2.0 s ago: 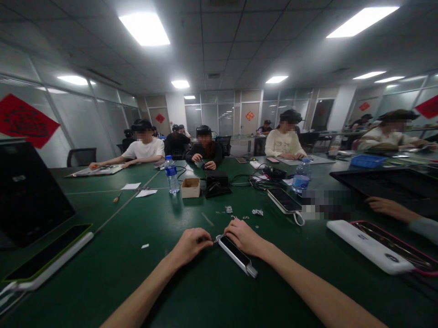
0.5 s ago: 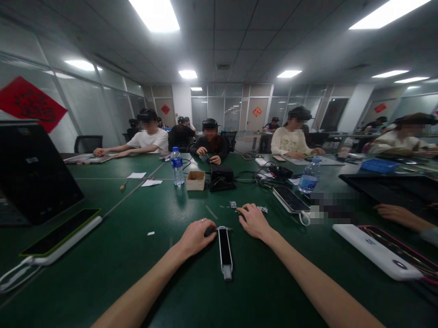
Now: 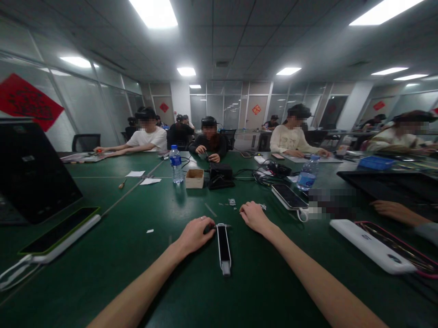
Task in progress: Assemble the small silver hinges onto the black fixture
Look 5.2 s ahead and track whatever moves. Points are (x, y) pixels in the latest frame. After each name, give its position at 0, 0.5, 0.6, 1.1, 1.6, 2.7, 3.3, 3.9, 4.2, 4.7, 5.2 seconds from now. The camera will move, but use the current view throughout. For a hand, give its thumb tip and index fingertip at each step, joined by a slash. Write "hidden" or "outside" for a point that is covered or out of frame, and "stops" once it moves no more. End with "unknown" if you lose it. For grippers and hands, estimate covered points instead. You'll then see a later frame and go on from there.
left hand: (214, 230)/(215, 229) (213, 228)/(215, 221) (214, 226)/(215, 219) (217, 227)/(220, 226) (208, 226)/(211, 225) (214, 229)/(216, 227) (214, 229)/(215, 228) (213, 229)/(215, 228) (213, 230)/(214, 227) (214, 230)/(215, 227) (212, 228)/(214, 222)
right hand: (241, 213)/(241, 214) (241, 209)/(238, 211) (235, 213)/(231, 215) (222, 226)/(219, 224) (234, 224)/(231, 224) (231, 227)/(230, 228) (240, 216)/(238, 211) (240, 213)/(237, 207) (244, 213)/(242, 215) (241, 214)/(241, 216) (225, 224)/(223, 226)

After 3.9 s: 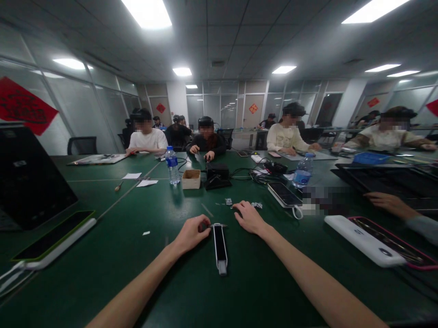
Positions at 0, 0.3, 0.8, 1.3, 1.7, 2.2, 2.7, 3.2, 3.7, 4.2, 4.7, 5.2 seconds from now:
left hand: (209, 231)/(210, 229) (209, 231)/(210, 228) (209, 232)/(211, 228) (208, 229)/(210, 224) (215, 230)/(216, 229) (204, 225)/(207, 227) (206, 231)/(212, 228) (207, 229)/(210, 229) (205, 227)/(210, 228) (203, 231)/(202, 231) (205, 228)/(205, 228) (207, 229)/(210, 228)
right hand: (236, 213)/(233, 208) (239, 214)/(238, 215) (237, 215)/(237, 216) (221, 225)/(219, 226) (219, 226)/(216, 230) (227, 223)/(224, 219) (226, 229)/(226, 230) stops

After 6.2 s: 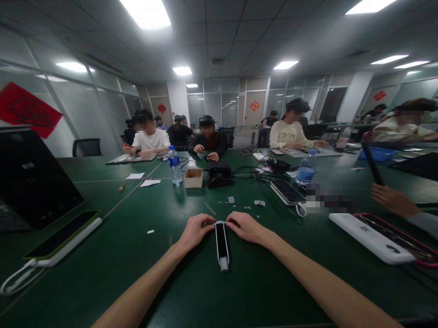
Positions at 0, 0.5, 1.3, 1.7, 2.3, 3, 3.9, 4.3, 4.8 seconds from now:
small silver hinge: (231, 200) (231, 200) (221, 211) (215, 217) (213, 218) (208, 222) (211, 223) hidden hidden
left hand: (214, 227)/(216, 223) (214, 228)/(216, 223) (212, 228)/(217, 220) (210, 220)/(215, 215) (215, 220)/(216, 214) (209, 220)/(209, 218) (211, 222)/(212, 222) (209, 225)/(210, 224) (209, 227)/(211, 226)
right hand: (228, 224)/(226, 225) (235, 211)/(235, 210) (232, 205)/(226, 204) (222, 228)/(211, 225) (220, 228)/(215, 233) (230, 224)/(230, 226) (230, 225)/(230, 226) (237, 212)/(239, 212) (260, 199)/(261, 200)

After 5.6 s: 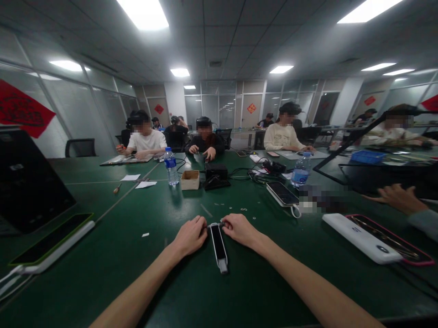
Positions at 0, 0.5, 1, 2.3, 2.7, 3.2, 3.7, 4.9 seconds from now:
right hand: (225, 227)/(222, 225) (224, 227)/(219, 227) (225, 222)/(224, 223) (245, 209)/(242, 210) (228, 220)/(223, 222) stops

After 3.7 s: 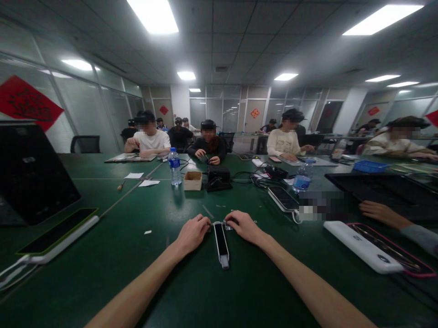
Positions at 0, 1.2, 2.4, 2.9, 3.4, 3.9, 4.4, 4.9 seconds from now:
right hand: (229, 222)/(225, 222) (228, 222)/(225, 223) (229, 228)/(226, 227) (228, 228)/(226, 227) (232, 220)/(230, 218) (253, 221)/(252, 222) (229, 223)/(227, 223) (228, 225)/(225, 224)

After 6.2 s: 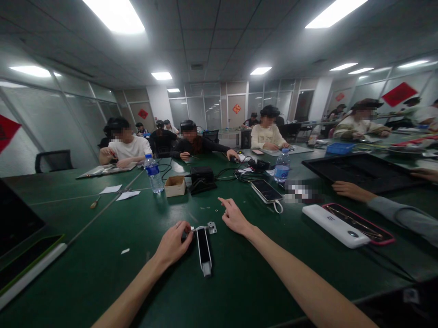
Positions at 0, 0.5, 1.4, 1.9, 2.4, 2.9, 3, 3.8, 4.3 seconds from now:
left hand: (192, 232)/(191, 234) (188, 235)/(187, 239) (178, 233)/(191, 209) (185, 230)/(189, 213) (191, 226)/(179, 205) (200, 238)/(197, 219) (195, 234)/(195, 226) (191, 231)/(195, 231) (188, 233)/(192, 234)
right hand: (226, 215)/(217, 199) (228, 214)/(215, 201) (216, 215)/(220, 199) (226, 213)/(224, 212) (223, 213)/(218, 213) (197, 233)/(193, 232) (196, 235)/(193, 235) (204, 226)/(202, 226) (212, 228)/(212, 228)

